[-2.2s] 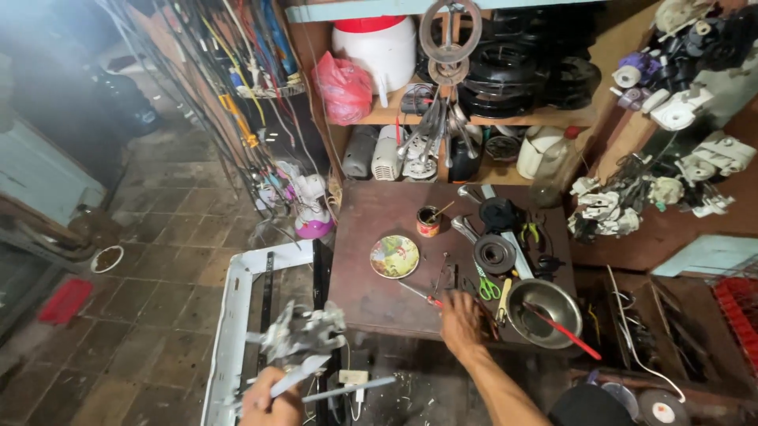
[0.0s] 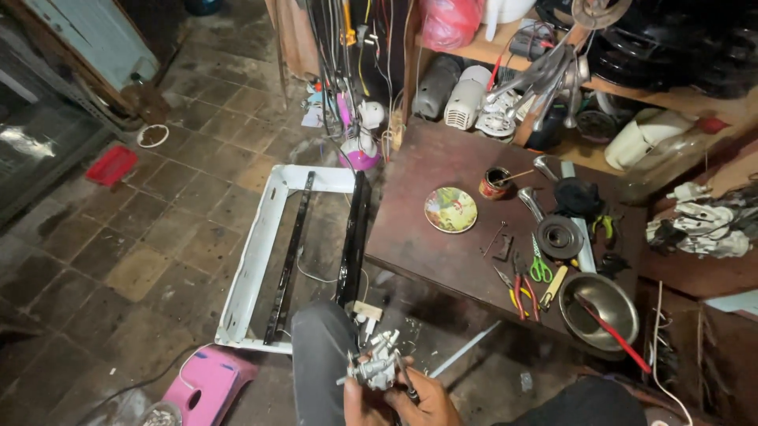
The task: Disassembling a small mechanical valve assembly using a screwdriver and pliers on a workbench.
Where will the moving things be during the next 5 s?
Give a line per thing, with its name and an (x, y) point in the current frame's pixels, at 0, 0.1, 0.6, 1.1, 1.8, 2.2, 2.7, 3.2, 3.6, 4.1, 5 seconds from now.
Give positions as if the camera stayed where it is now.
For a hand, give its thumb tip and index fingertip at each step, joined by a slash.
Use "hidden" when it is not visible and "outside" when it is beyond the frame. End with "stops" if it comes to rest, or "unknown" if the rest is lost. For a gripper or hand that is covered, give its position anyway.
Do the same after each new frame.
small silver valve assembly: (377, 364) (373, 355) (362, 331) (352, 338) (386, 337) (393, 336) (400, 340) (411, 339) (418, 341) (417, 338) (415, 333)
red-handled screwdriver: (407, 382) (407, 384) (404, 393) (393, 400) (425, 400) (447, 398) (452, 402) (461, 388) (458, 381) (457, 373) (447, 362)
long metal gas pipe with fitting: (463, 350) (458, 346) (397, 328) (398, 335) (417, 329) (415, 321) (412, 306) (414, 306) (419, 300) (414, 297) (412, 294)
left hand: (344, 378)/(384, 356) (340, 365)/(370, 346) (328, 335)/(358, 317) (321, 348)/(357, 330) (357, 345)/(378, 333) (366, 348)/(385, 330) (378, 362)/(396, 345) (399, 360)/(406, 351) (425, 365)/(416, 346) (428, 358)/(417, 343) (425, 353)/(415, 339)
right hand: (384, 388)/(373, 371) (389, 388)/(386, 364) (419, 420)/(410, 394) (400, 421)/(397, 393) (437, 411)/(430, 399) (447, 407)/(445, 388) (441, 409)/(450, 396) (451, 387)/(462, 396) (455, 385)/(452, 377) (453, 377)/(450, 365) (444, 368)/(443, 366)

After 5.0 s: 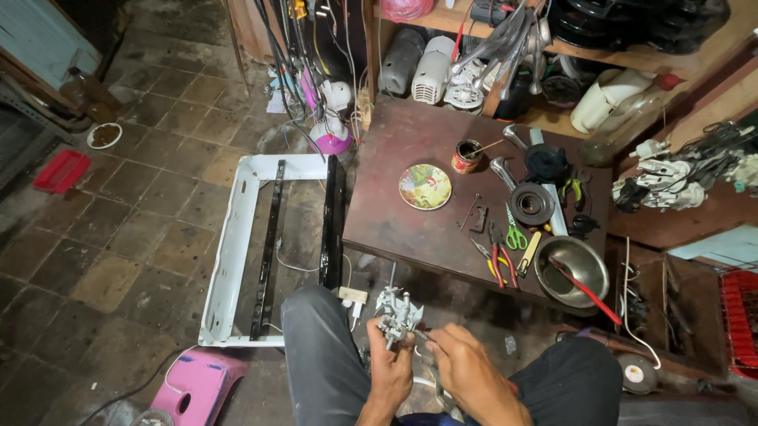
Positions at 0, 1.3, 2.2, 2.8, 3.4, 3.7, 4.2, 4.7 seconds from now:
small silver valve assembly: (398, 315) (390, 313) (371, 312) (365, 320) (367, 330) (375, 329) (380, 323) (387, 324)
red-handled screwdriver: (431, 340) (447, 338) (478, 385) (426, 362) (419, 364) (426, 357) (429, 347) (436, 347)
long metal gas pipe with fitting: (392, 277) (389, 275) (390, 281) (403, 319) (404, 317) (405, 314) (404, 309) (400, 295)
left hand: (409, 334)/(399, 321) (402, 332)/(391, 318) (387, 330)/(373, 314) (382, 339)/(369, 318) (381, 349)/(368, 325) (388, 351)/(373, 334) (394, 345)/(376, 315) (404, 345)/(389, 331)
right hand: (429, 345)/(428, 344) (425, 327)/(425, 332) (475, 370)/(467, 366) (431, 369)/(418, 353) (423, 366)/(419, 382) (431, 370)/(421, 357) (431, 358)/(432, 345) (437, 348)/(436, 347)

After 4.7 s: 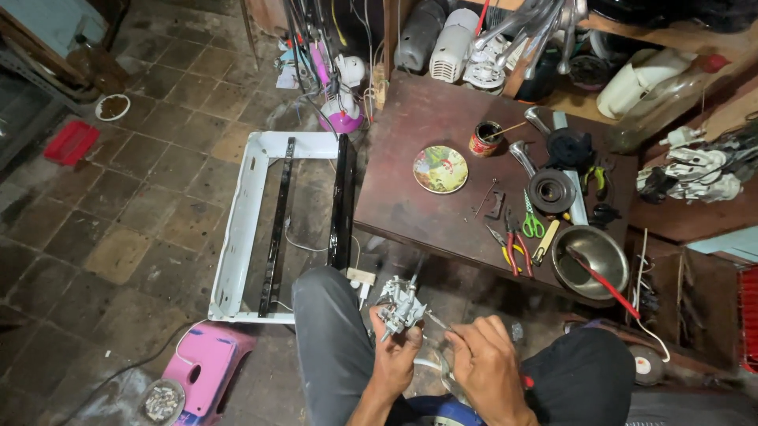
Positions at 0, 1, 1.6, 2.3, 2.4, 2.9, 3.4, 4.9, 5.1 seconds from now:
small silver valve assembly: (400, 306) (401, 306) (402, 307) (400, 309) (400, 308) (401, 308) (402, 305) (377, 300) (379, 299)
red-handled screwdriver: (450, 333) (459, 334) (447, 329) (455, 335) (451, 332) (440, 323) (437, 317) (479, 307) (480, 286)
left hand: (417, 329)/(401, 314) (417, 331)/(401, 315) (416, 331)/(402, 315) (415, 330)/(400, 312) (414, 329)/(400, 313) (413, 328)/(401, 311) (414, 329)/(401, 313) (395, 314)/(368, 297) (397, 315)/(367, 298)
right hand: (451, 334)/(450, 332) (443, 337)/(455, 332) (445, 337)/(440, 322) (441, 337)/(448, 330) (437, 333)/(441, 322) (436, 329)/(435, 318) (435, 324)/(430, 316) (463, 255)/(467, 260) (474, 234)/(474, 240)

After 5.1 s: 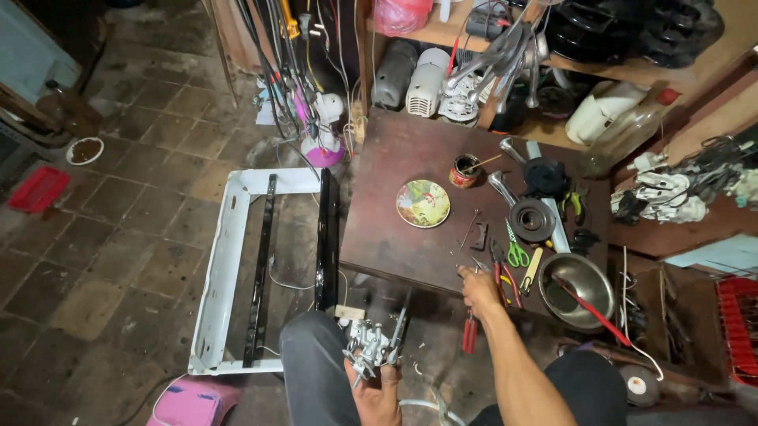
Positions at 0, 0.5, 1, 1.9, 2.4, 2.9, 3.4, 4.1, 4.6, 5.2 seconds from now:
small silver valve assembly: (368, 346) (370, 338) (352, 339) (360, 339) (361, 342) (357, 345) (396, 351) (341, 363) (215, 416) outside
red-handled screwdriver: (470, 322) (444, 383) (460, 355) (451, 303) (446, 278) (439, 280) stops
long metal gas pipe with fitting: (398, 330) (399, 317) (393, 331) (399, 329) (401, 338) (386, 335) (447, 396) (445, 424) outside (463, 414)
small metal clamp plate: hidden (399, 345) (446, 284) (463, 279) stops
left hand: (387, 363)/(356, 344) (395, 357)/(374, 342) (366, 359)/(372, 343) (368, 360)/(377, 349) (379, 357)/(385, 353) (382, 361)/(376, 355) (416, 371)/(405, 361) (361, 377)/(354, 370) (244, 416)/(234, 421) outside
right hand: (460, 267)/(461, 274) (406, 355)/(402, 349) (452, 297)/(456, 298) (467, 400)/(458, 411) (433, 274)/(441, 285) (419, 283)/(422, 302) (446, 395)/(445, 376) (508, 412)/(522, 412) (528, 416)/(539, 417) (628, 394)/(622, 388)

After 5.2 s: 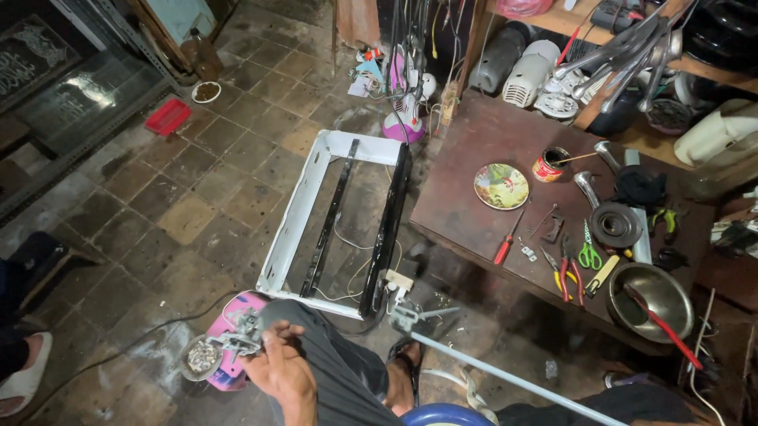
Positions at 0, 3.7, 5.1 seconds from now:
small silver valve assembly: (243, 331) (454, 285) (481, 325)
long metal gas pipe with fitting: (503, 375) (341, 241) (341, 241)
left hand: (266, 333)/(250, 331) (418, 295)/(460, 290) (459, 301)/(484, 309)
right hand: (682, 414)/(677, 409) (485, 344)/(486, 338) (537, 370)/(548, 354)

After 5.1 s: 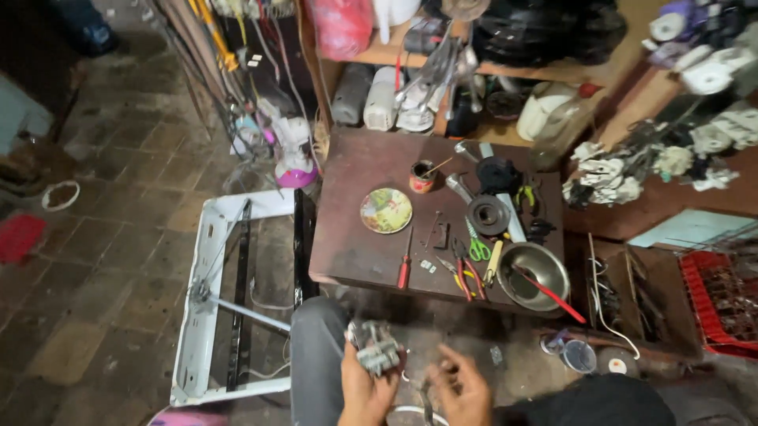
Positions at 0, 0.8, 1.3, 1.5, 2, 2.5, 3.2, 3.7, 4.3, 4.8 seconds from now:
small silver valve assembly: (374, 347) (358, 320) (366, 320) (372, 328) (397, 338) (416, 347) (404, 351) (411, 356) (375, 332) (374, 335)
red-handled screwdriver: (405, 264) (385, 257) (442, 386) (441, 383) (465, 367) (446, 356) (441, 354) (430, 354) (439, 355) (419, 369)
left hand: (348, 332)/(373, 330) (328, 303)/(348, 303) (331, 307)/(361, 300) (351, 311)/(367, 308) (387, 321)/(385, 326) (408, 334)/(402, 334) (381, 327)/(418, 335) (389, 330)/(417, 344) (352, 320)/(377, 315) (359, 320)/(383, 316)
right hand: (432, 369)/(439, 349) (396, 275)/(406, 265) (454, 407)/(450, 387) (447, 399)/(440, 377) (443, 383)/(454, 368) (420, 368)/(434, 345) (413, 370)/(426, 349) (409, 366)/(417, 354) (444, 374)/(445, 349) (424, 384)/(424, 356)

